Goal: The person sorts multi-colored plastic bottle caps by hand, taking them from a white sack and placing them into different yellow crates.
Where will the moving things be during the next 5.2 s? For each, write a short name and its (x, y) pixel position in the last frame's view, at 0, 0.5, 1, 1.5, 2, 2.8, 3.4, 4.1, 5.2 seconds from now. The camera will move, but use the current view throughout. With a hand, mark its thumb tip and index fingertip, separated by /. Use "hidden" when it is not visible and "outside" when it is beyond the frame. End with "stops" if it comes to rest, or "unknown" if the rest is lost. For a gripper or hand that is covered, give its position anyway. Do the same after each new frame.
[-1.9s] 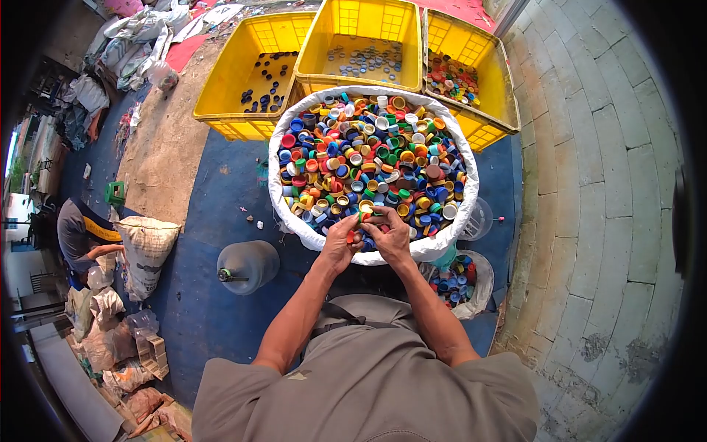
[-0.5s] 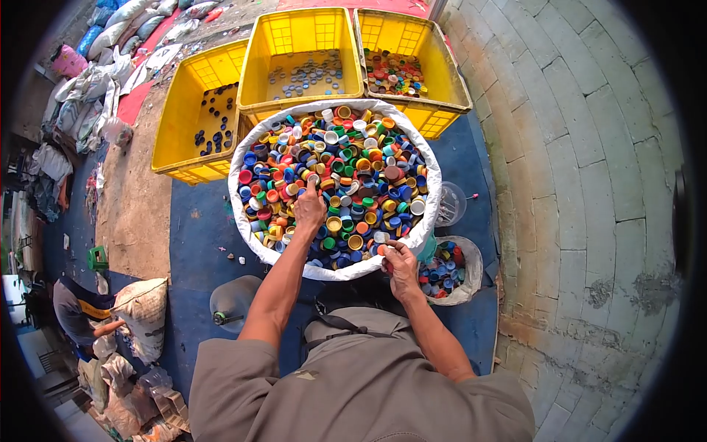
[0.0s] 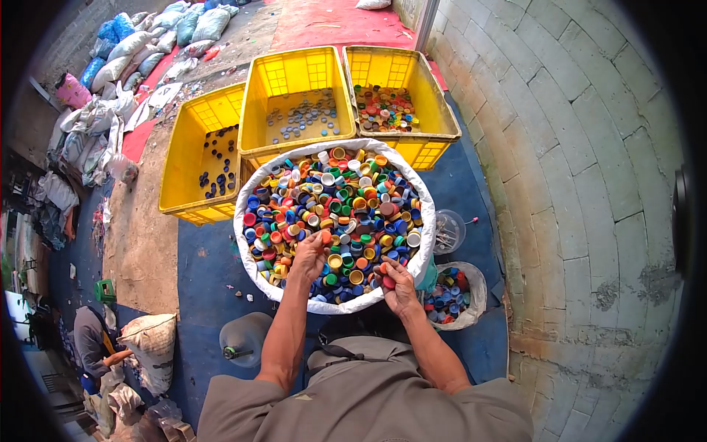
bunch of orange-red bottle caps: (389, 281) (410, 241) hidden hidden hidden hidden hidden hidden hidden
bunch of orange bottle caps: (325, 238) (371, 220) hidden hidden hidden hidden hidden hidden hidden
left hand: (320, 233)/(326, 230) (362, 203)/(373, 207) (313, 161)/(331, 158) (316, 286)/(316, 285) (308, 296)/(306, 295) (299, 287)/(286, 278) (283, 280)/(285, 274) (288, 291)/(287, 290) (311, 263)/(304, 256)
right hand: (389, 265)/(386, 259) (418, 237)/(410, 230) (437, 186)/(438, 178) (385, 273)/(390, 264) (350, 259)/(346, 240) (360, 264)/(362, 254) (359, 274)/(352, 271) (329, 270)/(313, 261) (352, 272)/(347, 261)

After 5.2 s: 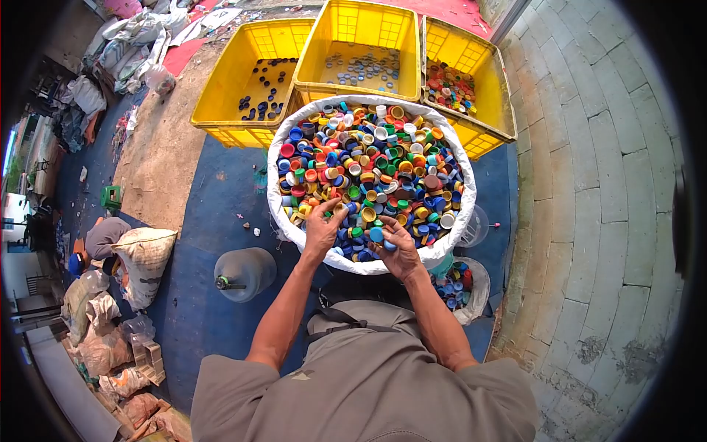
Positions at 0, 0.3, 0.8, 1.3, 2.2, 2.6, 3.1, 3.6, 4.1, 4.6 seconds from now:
bunch of pale blue bottle caps: hidden (377, 210) (387, 226) (382, 216) (373, 206) (373, 213) (372, 171) hidden hidden hidden
bunch of light blue bottle caps: (381, 238) (396, 225) (407, 219) (421, 214) (404, 225) (399, 229) (402, 185) hidden hidden hidden
left hand: (346, 211)/(339, 203) (373, 206)/(376, 202) (395, 206)/(396, 205) (388, 184)/(400, 192) (362, 190)/(374, 192) (362, 198)/(373, 200) (359, 153)/(370, 159) (324, 128)/(335, 129) (362, 232)/(349, 219) (375, 225)/(364, 200)
right hand: (386, 233)/(383, 220) (391, 221)/(392, 207) (391, 221)/(399, 199) (426, 210)/(413, 194) (411, 210)/(403, 208) (405, 213)/(403, 209) (420, 169)/(404, 172) (438, 154)/(438, 147) (402, 247)/(408, 236) (408, 253)/(414, 243)

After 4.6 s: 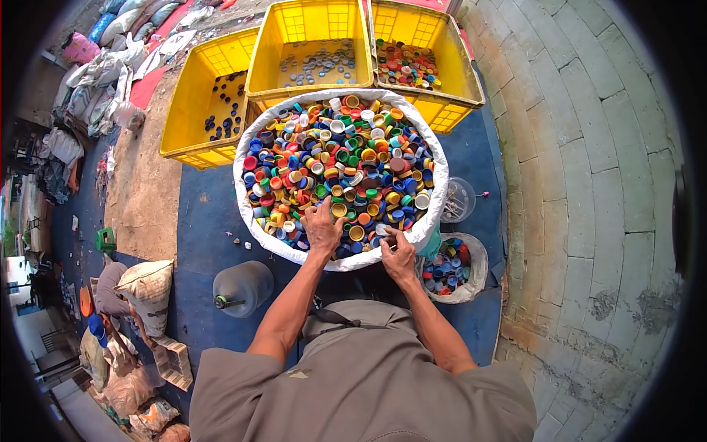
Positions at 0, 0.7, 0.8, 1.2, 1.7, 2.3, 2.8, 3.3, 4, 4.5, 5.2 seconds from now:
bunch of gold bottle caps: hidden (311, 230) (312, 239) (306, 253) hidden hidden (317, 228) (336, 218) (415, 104) hidden hidden
bunch of gold bottle caps: hidden hidden hidden hidden (401, 231) (385, 219) (373, 210) (395, 208) (443, 119) hidden hidden
left hand: (346, 220)/(329, 197) (311, 229)/(305, 213) (301, 233)/(301, 220) (299, 233)/(302, 239) (340, 218)/(326, 210) (325, 209)/(316, 206) (311, 217)/(318, 212) (327, 206)/(338, 206) (396, 84)/(419, 96) (323, 168)/(328, 168) (344, 232)/(339, 230)
right hand: (384, 242)/(388, 231) (354, 209)/(363, 189) (343, 202)/(351, 178) (332, 195)/(342, 174) (405, 214)/(398, 214) (384, 223)/(386, 204) (379, 220)/(376, 195) (396, 201)/(384, 193) (464, 128)/(448, 113) (430, 202)/(433, 189) (372, 197)/(372, 176)

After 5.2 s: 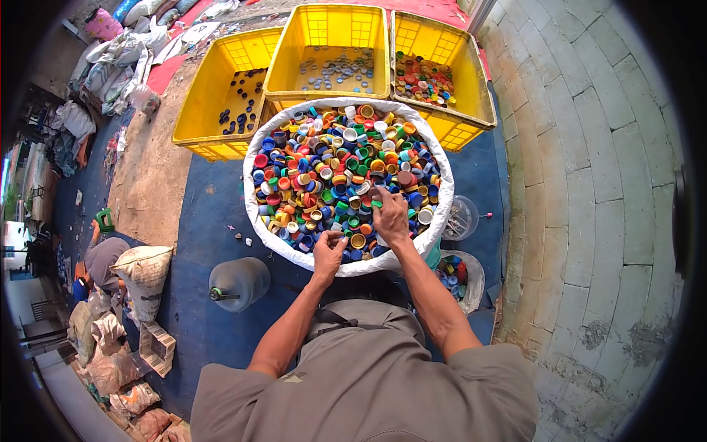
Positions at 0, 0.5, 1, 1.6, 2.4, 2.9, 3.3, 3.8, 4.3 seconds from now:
bunch of white bottle caps: hidden hidden (401, 229) (407, 253) (386, 219) (373, 198) (364, 243) (378, 247) (411, 241)
bunch of white bottle caps: hidden hidden hidden hidden (321, 235) (303, 231) (290, 228) (297, 223) (364, 227)
left hand: (346, 239)/(341, 236) (340, 243)/(335, 240) (350, 208)/(345, 194) (353, 199)/(348, 188) (314, 222)/(323, 221) (312, 231)/(299, 225) (298, 232)/(282, 218) (302, 219)/(292, 213) (356, 200)/(378, 207)
right hand: (377, 207)/(379, 187) (366, 196)/(362, 177) (406, 233)/(403, 221) (411, 233)/(405, 234) (370, 189)/(365, 171) (371, 200)/(387, 181) (362, 245)/(377, 226) (370, 232)/(375, 218) (423, 237)/(412, 223)

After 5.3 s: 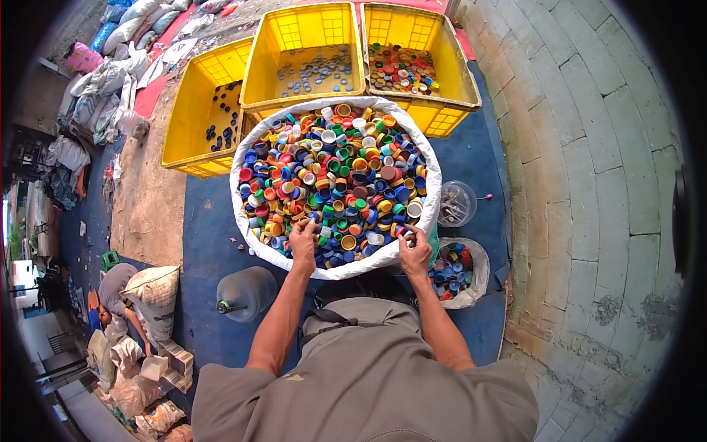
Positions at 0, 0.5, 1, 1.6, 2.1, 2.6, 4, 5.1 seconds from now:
large brown bottle cap: (388, 172) (388, 172) (387, 175) (423, 214) (422, 261) (428, 249) hidden (382, 196)
left hand: (312, 220)/(313, 222) (330, 244)/(330, 245) (323, 250)/(324, 250) (351, 215)/(346, 215) (406, 151)/(411, 136) (408, 158)/(402, 153) (304, 247)/(301, 255) (312, 248)/(311, 250)
right hand: (403, 238)/(408, 227) (396, 187)/(400, 162) (391, 184)/(387, 159) (437, 205)/(425, 201) (433, 252)/(424, 248) (437, 240)/(429, 235) (357, 198)/(365, 183) (382, 196)/(378, 188)

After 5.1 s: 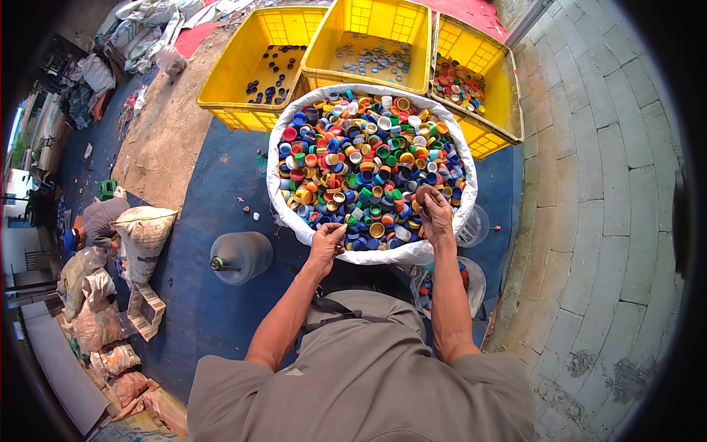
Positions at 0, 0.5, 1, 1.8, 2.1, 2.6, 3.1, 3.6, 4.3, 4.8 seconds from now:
large brown bottle cap: (424, 194) (421, 231) (411, 226) (410, 245) (415, 243) (416, 248) (423, 232) (443, 205) hidden hidden
dark brown bottle cap: hidden hidden hidden hidden hidden hidden (374, 195) (409, 180) hidden hidden
left hand: (345, 226)/(341, 228) (366, 227)/(361, 225) (368, 209)/(363, 209) (385, 165)/(376, 160) (388, 165)/(376, 162) (386, 166)/(376, 161) (375, 172)/(388, 172) (405, 159)/(416, 167) (354, 153)/(365, 155) (350, 223)/(350, 223)
right hand: (427, 195)/(424, 186) (438, 214)/(424, 210) (419, 226)/(414, 210) (427, 236)/(418, 229) (428, 237)/(422, 228) (425, 241)/(419, 231) (432, 235)/(424, 215) (452, 209)/(444, 195) (447, 214)/(450, 208) (426, 225)/(430, 222)

